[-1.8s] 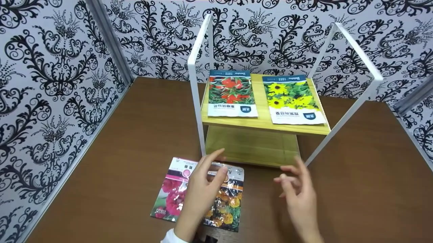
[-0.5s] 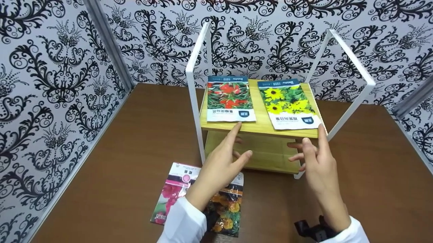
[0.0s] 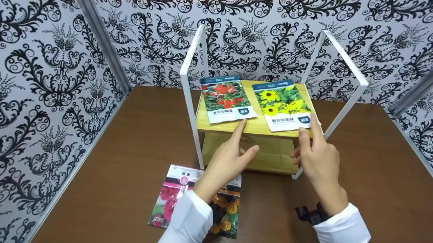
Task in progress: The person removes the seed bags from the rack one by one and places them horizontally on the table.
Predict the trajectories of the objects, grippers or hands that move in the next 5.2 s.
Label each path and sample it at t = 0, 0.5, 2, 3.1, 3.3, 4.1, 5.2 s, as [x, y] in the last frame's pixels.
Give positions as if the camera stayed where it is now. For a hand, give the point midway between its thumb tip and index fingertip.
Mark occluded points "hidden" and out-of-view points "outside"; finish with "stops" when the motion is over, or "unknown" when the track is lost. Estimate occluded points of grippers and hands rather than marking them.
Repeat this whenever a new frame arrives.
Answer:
yellow sunflower seed bag: [284, 105] [280, 109] [283, 124] [285, 151] [285, 160] [285, 183] [270, 195]
left hand: [253, 133] [258, 123] [262, 128] [260, 151] [260, 156] [258, 176] [249, 191]
right hand: [307, 124] [298, 134] [307, 140] [312, 152] [312, 161] [312, 184] [290, 194]

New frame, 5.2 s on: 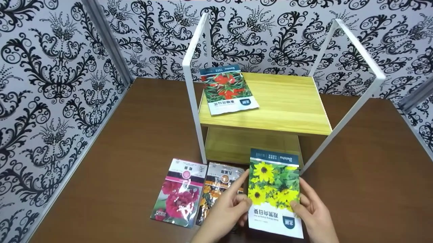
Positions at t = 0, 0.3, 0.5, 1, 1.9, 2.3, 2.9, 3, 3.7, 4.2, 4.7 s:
yellow sunflower seed bag: [274, 192] [272, 193] [269, 195] [268, 199] [264, 201] [264, 202] [266, 202] [267, 201] [266, 201] [263, 202] [262, 204]
left hand: [253, 187] [250, 189] [248, 190] [246, 193] [244, 191] [245, 195] [244, 195] [244, 195] stops
right hand: [294, 191] [292, 191] [289, 192] [287, 197] [283, 200] [285, 198] [288, 200] [288, 200] [285, 201] [281, 203] [281, 203]

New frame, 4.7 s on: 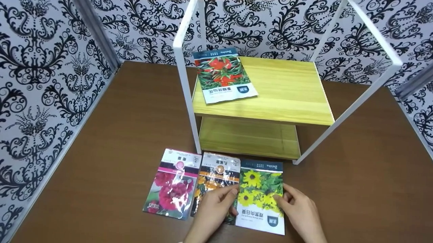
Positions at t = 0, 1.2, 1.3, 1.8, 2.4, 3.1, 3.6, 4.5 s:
left hand: [240, 189] [243, 192] [245, 193] [234, 178] [200, 137] [192, 126] [190, 122] [199, 110]
right hand: [278, 192] [282, 187] [283, 186] [297, 173] [307, 144] [298, 130] [282, 120] [260, 105]

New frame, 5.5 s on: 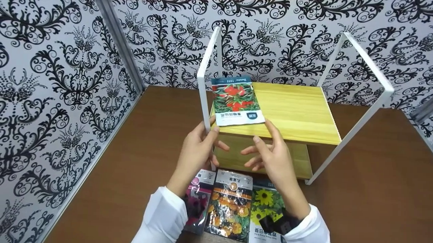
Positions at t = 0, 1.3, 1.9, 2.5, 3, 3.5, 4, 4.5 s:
red flower seed bag: [237, 101] [239, 109] [237, 107] [239, 108] [241, 112] [242, 121] [239, 134] [246, 149]
left hand: [219, 122] [218, 130] [218, 129] [218, 130] [219, 132] [218, 130] [216, 144] [226, 163]
right hand: [261, 129] [262, 143] [264, 134] [263, 124] [266, 129] [266, 139] [266, 146] [274, 151]

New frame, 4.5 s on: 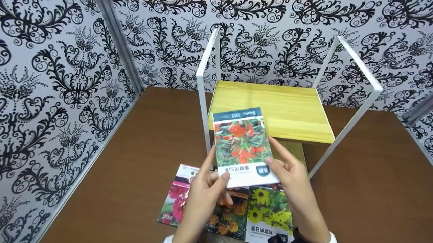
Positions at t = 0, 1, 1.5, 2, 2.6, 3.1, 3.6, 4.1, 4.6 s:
red flower seed bag: [243, 146] [263, 178] [268, 188] [282, 196] [289, 206] [304, 214] [312, 216] [315, 217] [317, 218]
left hand: [223, 160] [238, 191] [245, 197] [260, 203] [268, 211] [281, 220] [289, 218] [295, 221] [302, 222]
right hand: [270, 149] [289, 181] [294, 191] [305, 200] [312, 210] [328, 214] [336, 217] [339, 218] [341, 221]

